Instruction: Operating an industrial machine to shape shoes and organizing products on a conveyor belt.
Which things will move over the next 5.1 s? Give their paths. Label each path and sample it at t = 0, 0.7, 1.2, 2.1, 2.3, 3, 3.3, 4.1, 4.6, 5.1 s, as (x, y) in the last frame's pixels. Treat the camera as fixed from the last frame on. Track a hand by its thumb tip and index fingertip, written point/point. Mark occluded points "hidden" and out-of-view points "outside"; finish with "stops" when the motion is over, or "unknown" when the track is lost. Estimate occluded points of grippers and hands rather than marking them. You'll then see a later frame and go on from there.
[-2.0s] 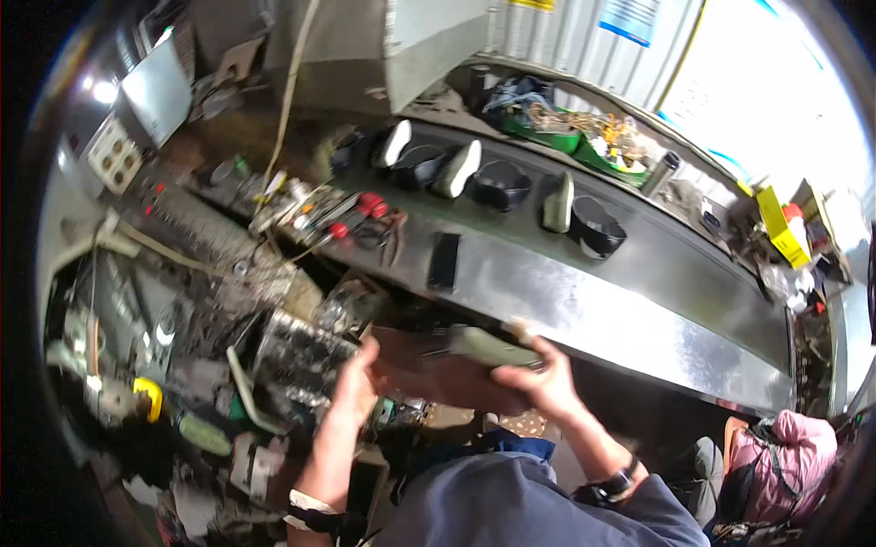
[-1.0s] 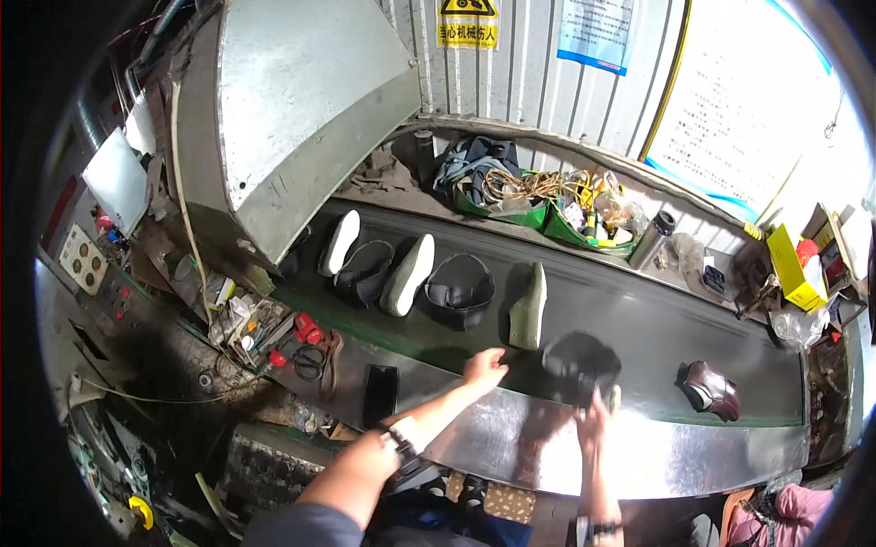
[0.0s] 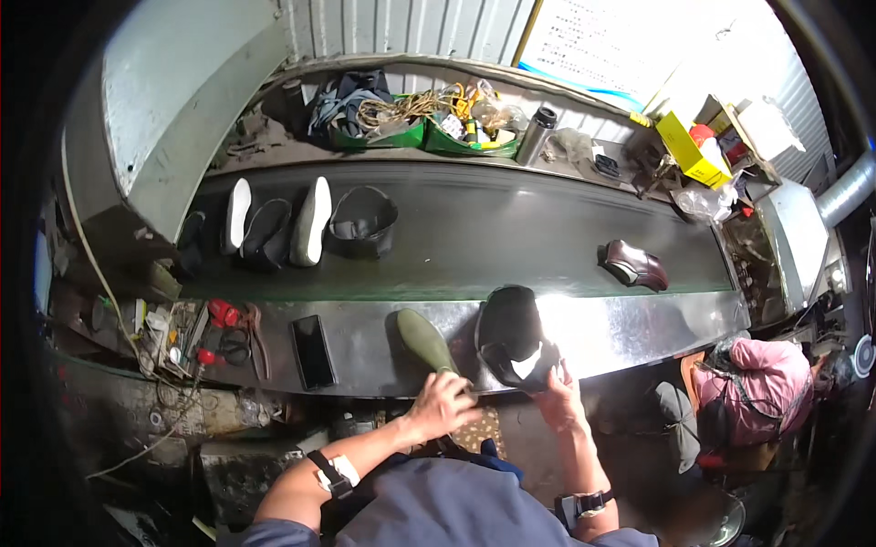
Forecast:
black leather shoe upper: (515, 339) (436, 362) (445, 377) outside outside outside outside stops
green shoe last: (428, 345) (464, 402) (472, 415) outside outside outside outside outside outside outside
left hand: (475, 415)/(477, 400) (417, 314)/(409, 317) (425, 334)/(410, 332) outside outside outside outside outside outside outside
right hand: (554, 368)/(551, 348) (455, 422)/(478, 381) (466, 436)/(477, 390) (271, 511)/(260, 486) (238, 546)/(224, 525) outside outside/(200, 533) outside/(192, 522) (207, 544)/(206, 531) (290, 444)/(291, 432)

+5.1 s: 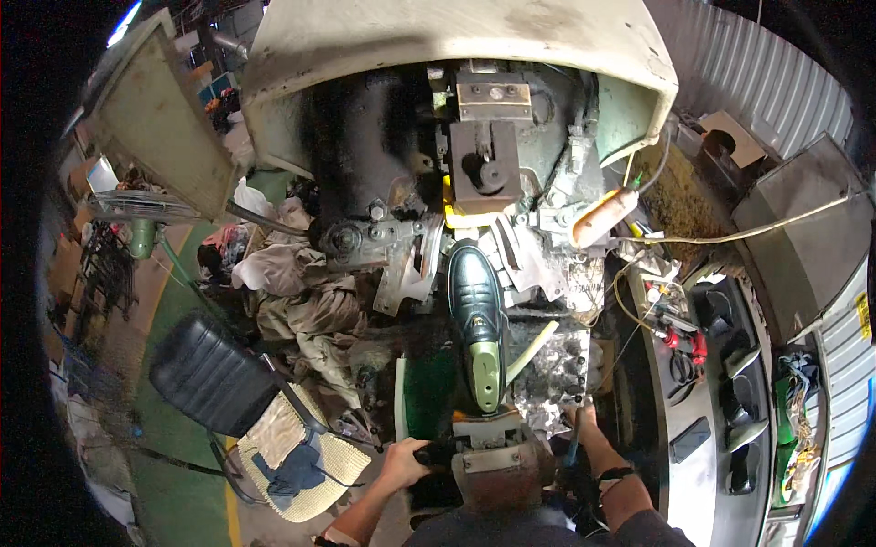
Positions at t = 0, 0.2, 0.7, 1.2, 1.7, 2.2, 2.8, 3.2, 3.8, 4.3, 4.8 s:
black loafer on a green last: (438, 454) (380, 479) (494, 466) (652, 480) outside stops
black leather shoe upper: (742, 469) (742, 469) (742, 469) (742, 469) (742, 469) (737, 480) (683, 543) (697, 544) (685, 510) (674, 502) (661, 505)
green shoe last: (745, 435) (745, 435) (745, 435) (745, 435) (745, 435) (745, 435) (739, 436) (737, 470) (696, 535) (675, 531) (661, 535)
left hand: (430, 463)/(430, 443) (383, 481)/(365, 460) (369, 354)/(395, 341) (640, 417)/(633, 420) (584, 471)/(585, 457) (632, 462)/(636, 450) (705, 454)/(716, 428) (695, 473)/(707, 476) (707, 481)/(697, 491) (689, 466)/(682, 466) (684, 485)/(680, 470)
right hand: (563, 403)/(567, 400) (583, 393)/(591, 382) (511, 515)/(549, 442) (658, 509)/(671, 486) outside (737, 491)/(734, 499) outside outside outside/(655, 545) (647, 529)/(674, 537) (631, 534)/(660, 533)

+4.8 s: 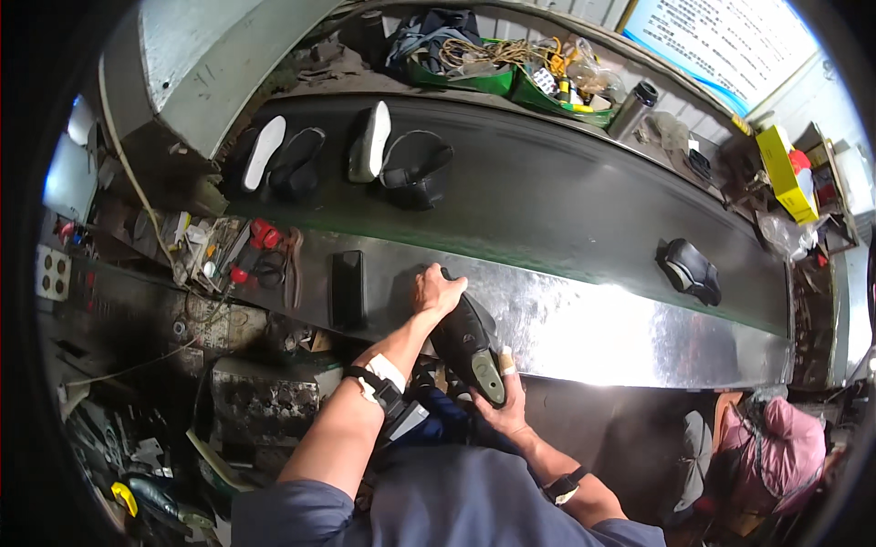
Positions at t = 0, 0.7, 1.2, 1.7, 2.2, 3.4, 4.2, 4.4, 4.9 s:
black leather shoe upper: (159, 503) hidden hidden hidden hidden outside hidden outside (629, 256)
green shoe last: hidden hidden hidden hidden hidden hidden (264, 544) (287, 496) hidden
black leather shoe upper: (463, 332) (284, 444) (195, 526) (167, 502) (169, 502) (172, 510) stops
green shoe last: (487, 377) (350, 493) outside (201, 529) stops
left hand: (461, 280)/(439, 274) (238, 383)/(242, 379) (212, 541)/(213, 528) (199, 513)/(200, 508) (202, 507)/(203, 504) (314, 532)/(291, 526) outside/(169, 544) (171, 497)/(177, 478) (342, 419)/(326, 402)
right hand: (472, 394)/(503, 352) (326, 413)/(322, 374) (213, 488)/(212, 467) (188, 475)/(186, 455) (189, 472)/(186, 449) (386, 453)/(400, 450) outside (296, 546)/(241, 506) (634, 256)/(615, 257)

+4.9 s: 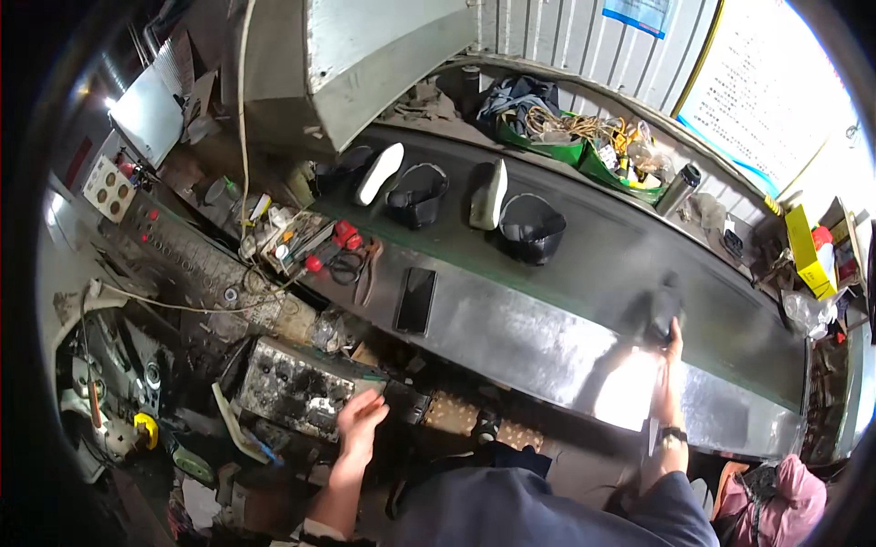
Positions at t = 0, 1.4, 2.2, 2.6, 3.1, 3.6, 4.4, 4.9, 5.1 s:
black leather shoe upper: (664, 315) (713, 317) (713, 317) (713, 317) (713, 317) (713, 317) (713, 317) hidden hidden
black leather shoe upper: (171, 449) (171, 449) (171, 449) (171, 449) (171, 449) (171, 449) (171, 449) (171, 449) (144, 429)
green shoe last: (194, 466) (194, 466) (194, 466) (194, 466) (194, 466) (194, 466) (194, 466) (194, 466) (167, 442)
black leather shoe upper: (530, 227) (592, 345) (567, 326) (534, 324) (519, 324) (511, 328) (493, 362) (322, 402) (250, 429)
green shoe last: (489, 196) (513, 236) (519, 303) (517, 330) (515, 356) (513, 375) (505, 416) (382, 446) (316, 466)
left hand: (384, 410)/(372, 392) (488, 267)/(505, 243) (554, 337)/(558, 346) (536, 299)/(531, 315) (494, 266)/(528, 295) (516, 282)/(509, 284) (490, 316)/(477, 315) (243, 357)/(238, 367) (184, 411)/(159, 435)
right hand: (668, 319)/(652, 319) (605, 406)/(603, 387) (555, 374)/(599, 339) (520, 379)/(584, 319) (522, 404)/(531, 357) (501, 398)/(531, 374) (514, 394)/(540, 364) (334, 388)/(334, 363) (262, 419)/(257, 399)

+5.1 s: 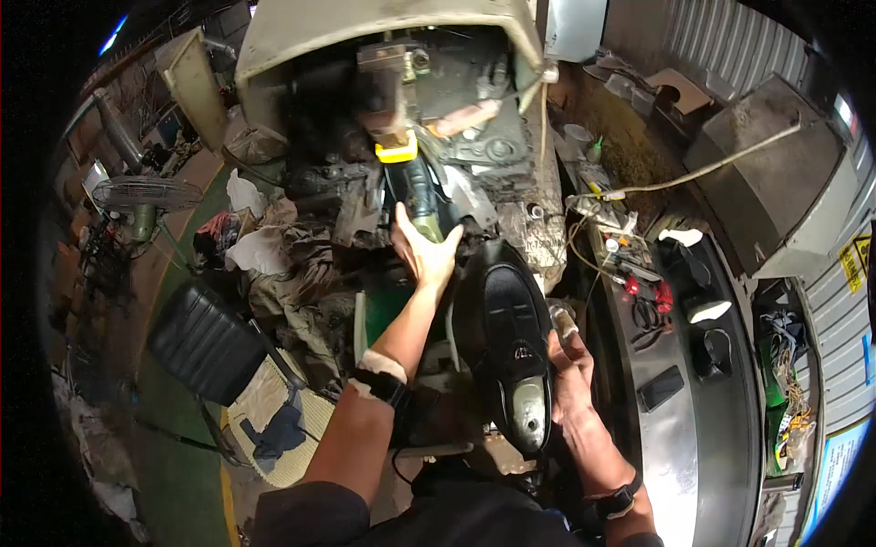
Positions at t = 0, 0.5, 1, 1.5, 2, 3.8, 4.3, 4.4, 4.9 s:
black leather shoe upper: (413, 187) hidden hidden hidden hidden hidden hidden hidden (349, 375)
black leather shoe upper: (504, 321) (422, 237) (424, 217) (427, 231) (431, 231) (420, 217) (430, 225) stops
green shoe last: (528, 410) (450, 321) (438, 289) (437, 299) (435, 299) (415, 268) (428, 278) stops
left hand: (460, 232)/(407, 207) (391, 272)/(408, 269) (409, 253)/(422, 252) (410, 261)/(421, 262) (396, 272)/(411, 283) (404, 246)/(434, 246) (433, 347)/(426, 347) (416, 385)/(405, 377) (362, 394)/(351, 372)
right hand: (552, 340)/(557, 322) (476, 269)/(480, 259) (468, 252)/(477, 246) (464, 255)/(479, 246) (470, 250)/(477, 248) (472, 257)/(455, 261) (471, 268)/(464, 268) (475, 277)/(483, 272) (456, 318)/(461, 290)

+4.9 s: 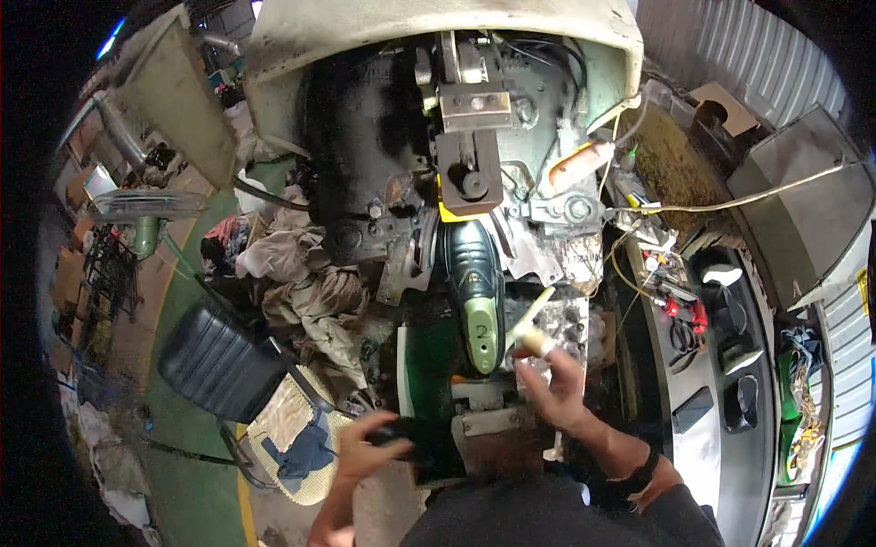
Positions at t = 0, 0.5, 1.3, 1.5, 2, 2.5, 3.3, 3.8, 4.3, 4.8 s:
black leather shoe upper: (397, 435) (537, 428) outside outside outside outside outside hidden hidden hidden
black leather shoe upper: (740, 402) (740, 402) (744, 403) (713, 488) (703, 515) (695, 474) (675, 480) (614, 410) (491, 306) (483, 258)
green shoe last: (740, 360) (740, 360) (740, 360) (740, 360) (728, 446) (676, 504) (652, 515) (617, 486) (524, 406) (498, 339)
left hand: (405, 442)/(391, 418) (388, 302)/(415, 292) (721, 435)/(740, 417) (752, 432)/(756, 411) (688, 474)/(698, 478) (715, 448)/(709, 446) (702, 454)/(694, 443) (587, 326)/(554, 301) (420, 332)/(434, 315) (449, 289)/(464, 287)
right hand: (515, 372)/(521, 342) (530, 473)/(583, 397) outside (706, 518)/(703, 511) (683, 545)/(678, 536) (650, 515)/(663, 510) (674, 513)/(680, 513) (658, 420)/(664, 396) (543, 332)/(549, 318) (515, 280)/(522, 272)

